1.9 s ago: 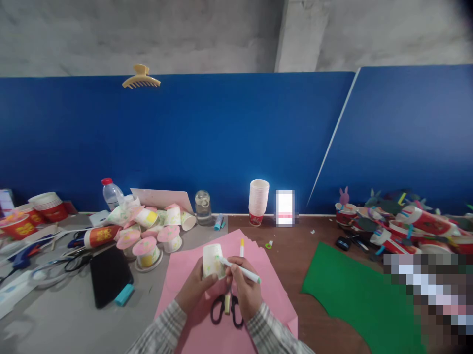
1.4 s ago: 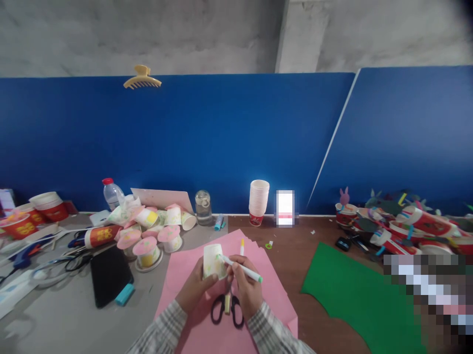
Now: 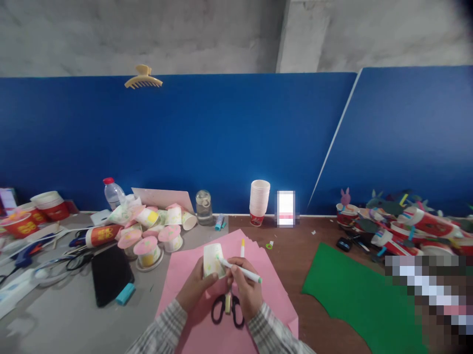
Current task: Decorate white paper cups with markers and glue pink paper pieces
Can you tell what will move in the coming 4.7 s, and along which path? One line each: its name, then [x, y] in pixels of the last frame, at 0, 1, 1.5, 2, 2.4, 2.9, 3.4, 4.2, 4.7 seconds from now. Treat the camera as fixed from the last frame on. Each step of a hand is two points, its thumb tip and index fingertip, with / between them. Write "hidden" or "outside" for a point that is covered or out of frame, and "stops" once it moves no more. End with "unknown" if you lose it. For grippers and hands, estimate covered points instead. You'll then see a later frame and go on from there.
white marker with green end: [242, 270] [248, 265] [236, 269] [241, 274] [239, 278] stops
left hand: [219, 275]/[216, 258] [218, 273]/[213, 252] [212, 271]/[212, 253] [209, 265]/[215, 256] [209, 268]/[216, 259] stops
right hand: [233, 265]/[229, 264] [244, 258]/[238, 248] [229, 269]/[226, 256] [235, 272]/[227, 263] [232, 271]/[225, 265] [230, 270]/[225, 267] [228, 273]/[223, 271] stops

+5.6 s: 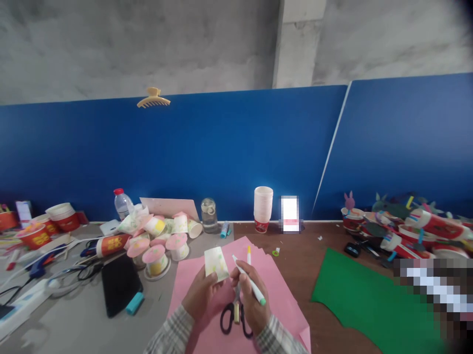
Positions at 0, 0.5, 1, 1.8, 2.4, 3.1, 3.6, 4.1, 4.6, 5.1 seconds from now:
white marker with green end: [249, 280] [244, 285] [243, 290] [243, 289] [244, 292] [240, 292] [241, 292] [246, 285] [244, 289] [243, 289]
right hand: [244, 275]/[237, 264] [236, 283]/[231, 270] [235, 285]/[231, 273] [235, 282]/[230, 274] [235, 284]/[229, 278] [231, 286]/[225, 277] [231, 285]/[225, 281] [238, 278]/[232, 274] [236, 282]/[229, 279] [235, 282]/[228, 279]

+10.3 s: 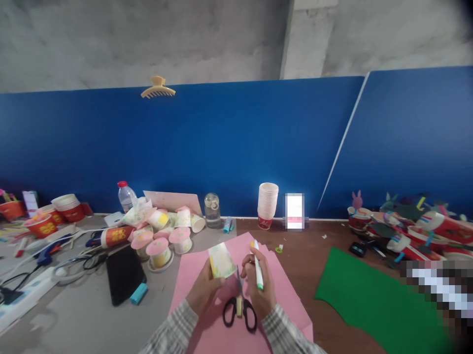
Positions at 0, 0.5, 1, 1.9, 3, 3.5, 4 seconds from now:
white marker with green end: [258, 267] [251, 281] [250, 281] [248, 286] stops
right hand: [249, 266]/[250, 249] [243, 272]/[238, 270] [243, 273]/[238, 270] [239, 278]/[234, 275] stops

